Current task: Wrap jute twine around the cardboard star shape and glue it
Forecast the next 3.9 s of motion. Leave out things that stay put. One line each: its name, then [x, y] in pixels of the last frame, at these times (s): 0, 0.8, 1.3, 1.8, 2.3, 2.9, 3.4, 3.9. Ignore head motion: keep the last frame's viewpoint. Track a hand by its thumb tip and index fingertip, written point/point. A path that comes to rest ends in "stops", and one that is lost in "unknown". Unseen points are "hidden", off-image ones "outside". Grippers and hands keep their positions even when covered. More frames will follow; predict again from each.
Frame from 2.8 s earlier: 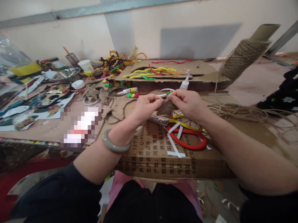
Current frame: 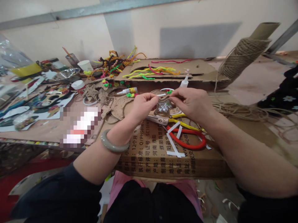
jute-edged cardboard star: [163, 106] [165, 108] [166, 111] [166, 111] [167, 111] [167, 112] [168, 113] [162, 108]
left hand: [160, 98]/[160, 102] [161, 100]/[164, 101] [165, 107]/[166, 105] [162, 107]/[164, 108] [164, 102]/[165, 107] [166, 103]/[165, 111] [171, 105]/[166, 111] [162, 99]/[159, 103]

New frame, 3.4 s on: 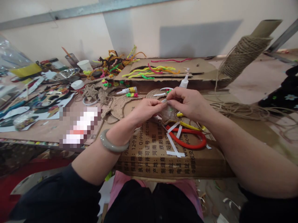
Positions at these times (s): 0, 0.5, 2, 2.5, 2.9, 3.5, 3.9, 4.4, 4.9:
jute-edged cardboard star: [168, 113] [162, 107] stops
left hand: [170, 105]/[166, 111] [161, 98]/[158, 103] [161, 98]/[159, 102] [159, 98]/[157, 102] [159, 99]/[158, 103] [161, 100]/[159, 100] [161, 99]/[159, 99] stops
right hand: [169, 103]/[166, 102] [168, 98]/[165, 100] [165, 99]/[164, 104] [183, 85]/[183, 91] [183, 84]/[176, 79] [168, 99]/[164, 100] [165, 100]/[160, 99] [166, 101]/[160, 100] [166, 101]/[161, 103]

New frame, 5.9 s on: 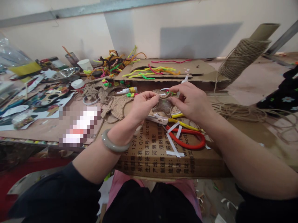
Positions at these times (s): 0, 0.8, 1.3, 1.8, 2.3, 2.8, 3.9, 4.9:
jute-edged cardboard star: [164, 106] [166, 108] [166, 108] [166, 109] [166, 109] [167, 106] [171, 100] [166, 97]
left hand: [160, 97]/[159, 100] [165, 101]/[162, 103] [165, 98]/[162, 103] [166, 101]/[163, 105] [167, 100]/[162, 106] [165, 95]/[160, 103] [168, 103]/[166, 108] [172, 106]/[172, 108]
right hand: [170, 98]/[167, 93] [167, 101]/[165, 98] [168, 101]/[165, 97] [167, 101]/[164, 99] [168, 101]/[165, 99] [169, 99]/[165, 97] [171, 94]/[170, 90] [171, 92]/[172, 89]

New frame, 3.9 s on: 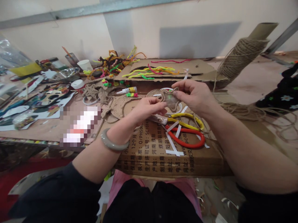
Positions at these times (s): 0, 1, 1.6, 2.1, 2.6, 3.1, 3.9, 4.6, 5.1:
jute-edged cardboard star: [170, 100] [166, 97] [164, 94] [171, 87] [174, 85] [172, 87] [170, 89] [167, 89] [165, 91]
left hand: [168, 102]/[165, 108] [171, 105]/[171, 107] [169, 103]/[169, 106] [174, 96]/[174, 99] [173, 97]/[172, 100] [170, 99]/[171, 103] [169, 99]/[167, 103] [168, 100]/[168, 101] [169, 99]/[170, 101]
right hand: [170, 94]/[170, 90] [170, 92]/[171, 88] [168, 93]/[169, 86] [173, 93]/[175, 85] [173, 92]/[177, 82] [171, 92]/[175, 84] [168, 98]/[171, 85] [169, 93]/[169, 86] [171, 97]/[173, 99]

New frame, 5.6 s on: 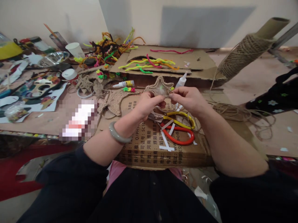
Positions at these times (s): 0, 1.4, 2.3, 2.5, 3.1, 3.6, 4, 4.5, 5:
jute-edged cardboard star: [160, 90] [160, 94] [161, 95] stops
left hand: [164, 98]/[166, 100] [167, 99]/[167, 100] [169, 102]/[167, 102] [169, 103]/[167, 103] stops
right hand: [168, 96]/[171, 100] [166, 96]/[169, 96] [168, 89]/[171, 97] [166, 93]/[170, 99] [170, 93]/[174, 100] stops

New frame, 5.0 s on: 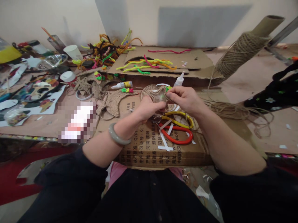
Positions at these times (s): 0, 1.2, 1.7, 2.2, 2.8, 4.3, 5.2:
jute-edged cardboard star: [160, 96] [160, 96] [160, 96] [151, 89] [155, 89] [156, 87] [158, 89]
left hand: [166, 105]/[166, 102] [166, 104]/[164, 103] [167, 104]/[166, 102] [161, 92]/[161, 96] [165, 93]/[164, 96] [165, 93]/[163, 92] [166, 98]/[165, 96]
right hand: [166, 94]/[166, 99] [169, 93]/[170, 99] [166, 92]/[169, 99] [165, 93]/[165, 97] [163, 95]/[167, 101] [167, 89]/[167, 82] [164, 93]/[168, 98]

